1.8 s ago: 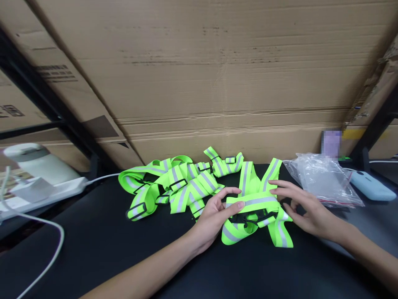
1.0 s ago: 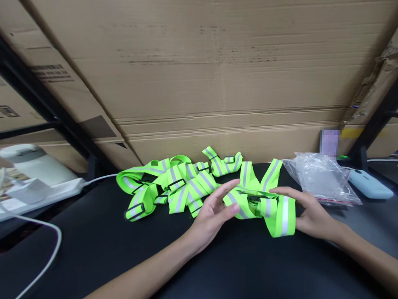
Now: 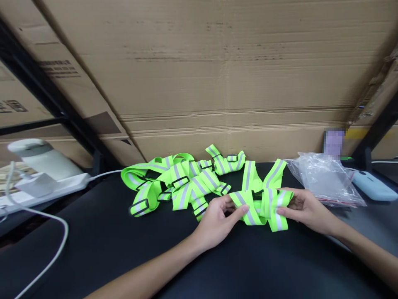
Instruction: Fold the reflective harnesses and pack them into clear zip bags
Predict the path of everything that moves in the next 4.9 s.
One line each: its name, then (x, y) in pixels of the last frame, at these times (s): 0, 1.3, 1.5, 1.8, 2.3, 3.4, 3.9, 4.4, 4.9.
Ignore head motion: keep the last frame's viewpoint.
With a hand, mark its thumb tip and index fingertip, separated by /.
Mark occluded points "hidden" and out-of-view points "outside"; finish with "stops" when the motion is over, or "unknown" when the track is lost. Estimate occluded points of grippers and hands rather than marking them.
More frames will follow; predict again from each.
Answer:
neon green reflective harness: (262, 201) (266, 211) (266, 212) (265, 214) (266, 215) (267, 218) (264, 223) (266, 221) (263, 218)
left hand: (253, 207)/(253, 203) (254, 224)/(260, 211) (255, 228)/(260, 212) (256, 236)/(262, 212) (252, 203)/(267, 208) (251, 198)/(253, 199) (271, 200)/(255, 194) (276, 201)/(257, 191) (254, 168)/(256, 181)
right hand: (277, 213)/(268, 196) (281, 231)/(268, 211) (281, 231)/(264, 204) (283, 234)/(265, 207) (283, 236)/(286, 229) (286, 240)/(281, 232) unknown

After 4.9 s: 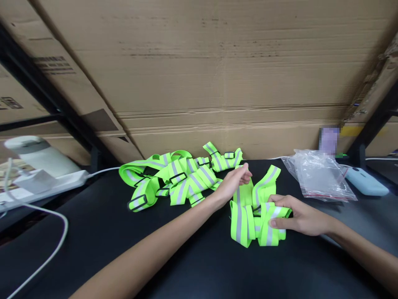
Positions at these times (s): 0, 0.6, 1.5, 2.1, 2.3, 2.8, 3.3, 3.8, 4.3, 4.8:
neon green reflective harness: (257, 213) (254, 208) (254, 198) (255, 203) (255, 202) (256, 202) (257, 198) (257, 202) (258, 199) (256, 199)
left hand: (249, 164)/(251, 177) (244, 237)/(246, 210) (242, 207)/(243, 193) (244, 199)/(243, 193) (244, 200)/(246, 196) (243, 207)/(248, 198) (246, 206)/(247, 198) (246, 197)/(242, 192) (249, 213)/(248, 196) (248, 210)/(250, 189)
right hand: (271, 225)/(274, 226) (265, 215)/(263, 195) (269, 207)/(263, 188) (266, 201)/(267, 194) (268, 199)/(271, 200) (276, 215)/(263, 202) (274, 203)/(269, 200) (272, 195)/(270, 187) (269, 208)/(265, 190) (269, 211)/(258, 191)

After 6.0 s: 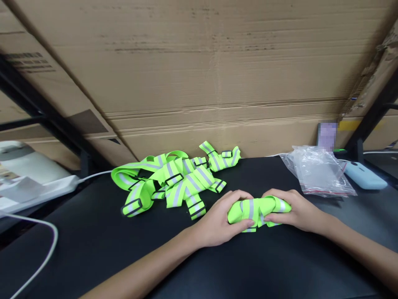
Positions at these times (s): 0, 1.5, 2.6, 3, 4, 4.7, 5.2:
neon green reflective harness: (258, 211) (256, 211) (255, 211) (257, 207) (264, 216) (263, 215) (283, 174)
clear zip bag: hidden hidden hidden hidden (319, 176) (246, 166) (246, 170)
left hand: (251, 221)/(253, 203) (252, 219)/(249, 212) (249, 224)/(250, 205) (251, 209)/(251, 193) (323, 206)/(315, 193) (237, 184)/(241, 186) (241, 188)/(247, 186)
right hand: (264, 220)/(264, 206) (265, 223)/(260, 196) (254, 229)/(252, 204) (257, 214)/(257, 207) (264, 216)/(262, 190) (265, 220)/(265, 211) (284, 180)/(283, 173)

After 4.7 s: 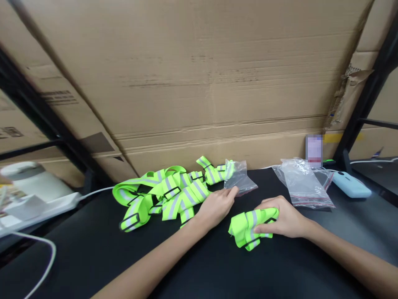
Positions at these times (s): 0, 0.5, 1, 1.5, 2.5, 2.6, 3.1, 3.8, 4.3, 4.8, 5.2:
neon green reflective harness: (252, 226) (270, 185) (263, 202) (259, 208) (258, 201) (259, 200) (260, 200) (261, 203) (264, 199) (263, 200) (261, 201)
left hand: (231, 197)/(235, 199) (234, 201)/(240, 199) (236, 201)/(242, 189) (236, 210)/(246, 190) (238, 212)/(242, 194) (234, 209)/(238, 194) (235, 201)/(241, 198) (238, 207)/(246, 204) (239, 203)/(239, 187) (238, 198)/(240, 188) (236, 194)/(241, 186)
right hand: (253, 231)/(255, 222) (271, 191)/(271, 185) (269, 202)/(262, 196) (272, 206)/(260, 201) (268, 200)/(261, 193) (269, 200)/(261, 193) (269, 199)/(262, 192) (266, 202)/(260, 196) (259, 199)/(261, 198) (261, 197)/(263, 198) (257, 201)/(259, 199)

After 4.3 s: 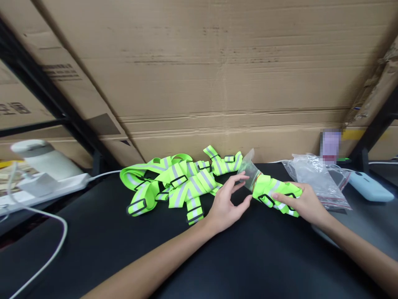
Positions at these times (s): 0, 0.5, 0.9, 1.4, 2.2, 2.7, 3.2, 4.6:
clear zip bag: (248, 170) (250, 169) (256, 173) (254, 172) (249, 181) (250, 170) (251, 172) (262, 175)
left hand: (249, 196)/(250, 180) (247, 191)/(250, 181) (247, 188)/(253, 180) (250, 193)/(257, 185) (258, 202)/(263, 200) (256, 202)/(267, 199) (256, 204)/(272, 189) (271, 215)/(265, 185)
right hand: (272, 195)/(272, 193) (273, 192)/(274, 193) (269, 196)/(270, 194) (272, 191)/(273, 191) (263, 200)/(268, 197) (271, 195)/(269, 189) (268, 201)/(270, 193) (271, 191)/(278, 173)

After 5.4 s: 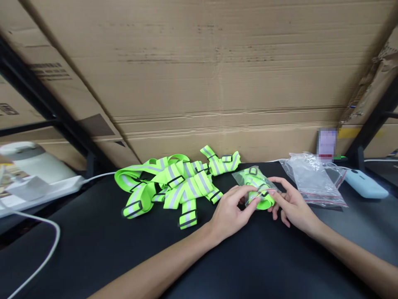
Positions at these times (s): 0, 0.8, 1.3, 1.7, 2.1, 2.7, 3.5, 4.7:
neon green reflective harness: (259, 189) (256, 186) (254, 186) (260, 184) (255, 183) (253, 175) (254, 177) (254, 178)
left hand: (259, 201)/(259, 190) (254, 204)/(256, 192) (245, 203)/(251, 191) (245, 205)/(249, 201) (242, 203)/(247, 201) (240, 195)/(245, 192) (239, 198)/(246, 195) (239, 194)/(241, 195)
right hand: (268, 189)/(267, 181) (270, 196)/(266, 190) (267, 201)/(266, 193) (273, 202)/(275, 201) (267, 200)/(265, 192) (267, 193)/(263, 187) (274, 198)/(265, 195) (271, 192)/(268, 193)

